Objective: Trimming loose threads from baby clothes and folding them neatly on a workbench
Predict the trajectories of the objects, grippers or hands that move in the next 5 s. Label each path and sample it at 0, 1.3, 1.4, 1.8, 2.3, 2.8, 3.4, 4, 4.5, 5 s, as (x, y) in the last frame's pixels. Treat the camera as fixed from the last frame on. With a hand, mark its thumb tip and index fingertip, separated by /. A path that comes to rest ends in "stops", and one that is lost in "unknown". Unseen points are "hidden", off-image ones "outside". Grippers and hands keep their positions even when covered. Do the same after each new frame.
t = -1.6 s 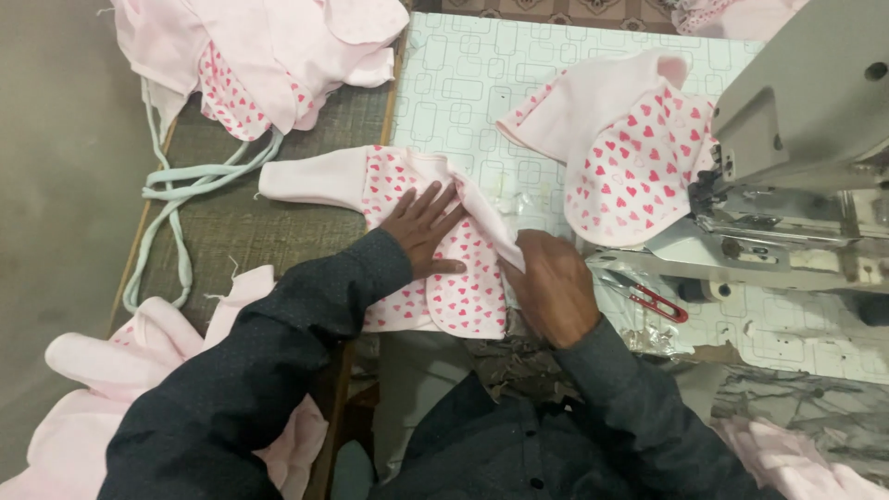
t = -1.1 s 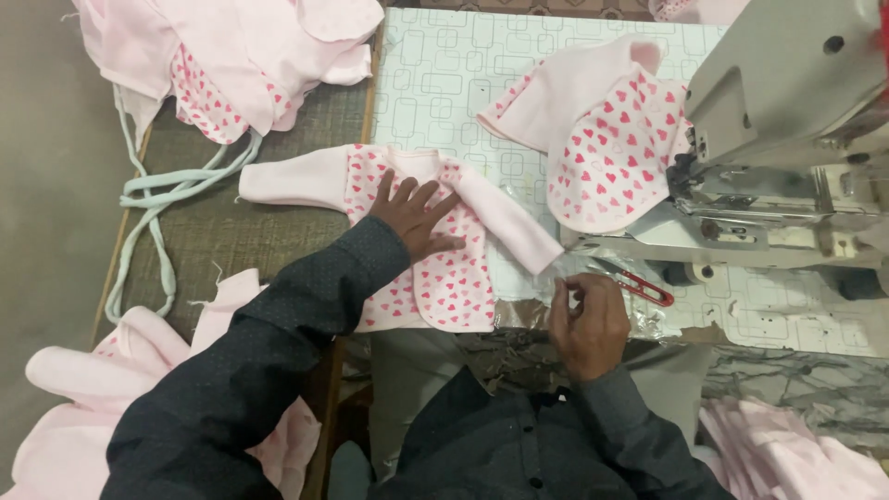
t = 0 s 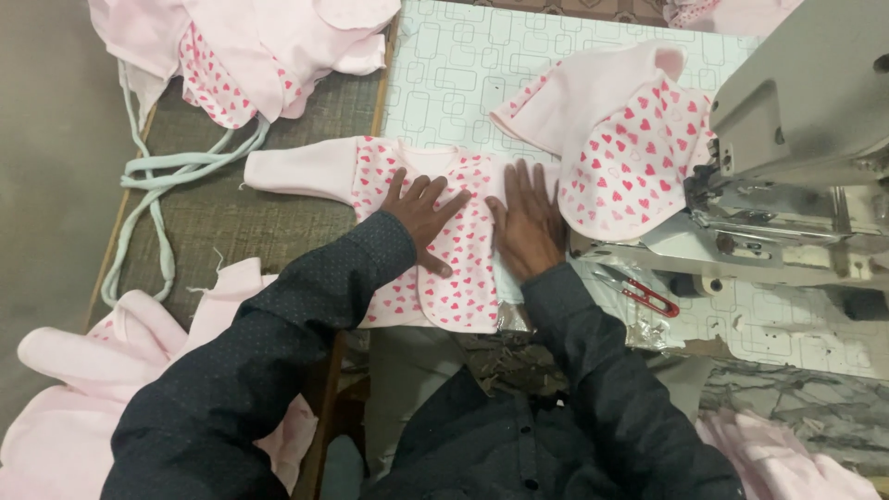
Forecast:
left hand: (448, 276)/(466, 198) (437, 262)/(439, 225) (436, 264)/(415, 230) (425, 267)/(399, 245) (386, 146)/(382, 129) (399, 136)/(391, 132) (450, 181)/(425, 188) (448, 185)/(424, 167) (442, 213)/(426, 149) (428, 247)/(441, 178)
right hand: (486, 200)/(509, 169) (469, 330)/(488, 335) (454, 307)/(462, 303) (465, 271)/(471, 265) (488, 155)/(480, 144) (477, 147)/(484, 142) (513, 142)/(498, 136) (474, 163)/(481, 139) (451, 181)/(473, 140) (439, 210)/(446, 171)

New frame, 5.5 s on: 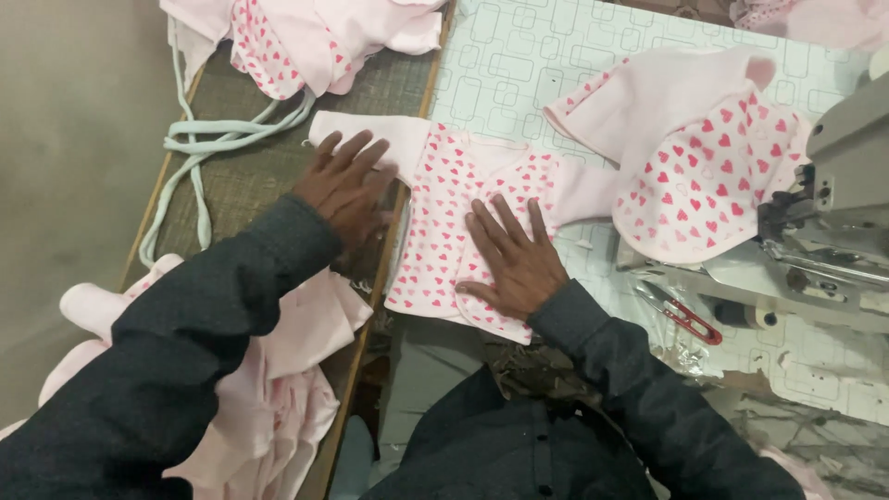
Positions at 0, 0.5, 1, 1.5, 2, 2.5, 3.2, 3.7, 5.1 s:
left hand: (388, 218)/(390, 175) (420, 347)/(401, 293) (400, 345)/(427, 281) (458, 337)/(489, 303) (456, 339)/(476, 305) (497, 192)/(486, 154) (491, 185)/(468, 121) (465, 136)/(458, 111) (380, 196)/(382, 164)
right hand: (456, 290)/(465, 218) (415, 274)/(406, 216) (485, 376)/(473, 316) (498, 339)/(481, 318) (462, 281)/(477, 209) (525, 185)/(524, 152) (504, 185)/(524, 148) (548, 139)/(545, 132) (488, 401)/(483, 392)

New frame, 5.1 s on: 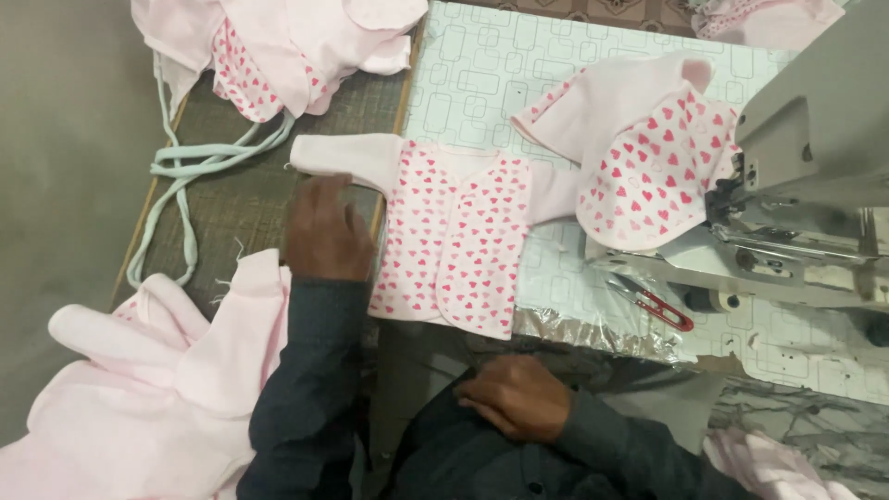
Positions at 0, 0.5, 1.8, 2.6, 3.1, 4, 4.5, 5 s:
pink heart-print baby jacket: (451, 236) (447, 247) (350, 439) (135, 464) (213, 427) (102, 390) stops
bunch of inside-out pink baby garments: (275, 47) (275, 47) (275, 47) (275, 47) (275, 47) (275, 47) (260, 6) (258, 80)
red thread snips: (657, 306) (657, 306) (657, 306) (657, 306) (657, 306) (644, 342) (636, 365) (579, 350)
left hand: (348, 212)/(347, 181) (402, 169)/(399, 155) outside outside (190, 392)/(233, 353) (461, 119)/(505, 80) (273, 57)/(218, 82) (267, 172)/(262, 171)
right hand: (462, 402)/(458, 395) (485, 310)/(476, 292) (426, 296)/(403, 298) (279, 414)/(211, 448) outside (649, 316)/(642, 290) (629, 368)/(620, 347) (580, 361)/(566, 340)

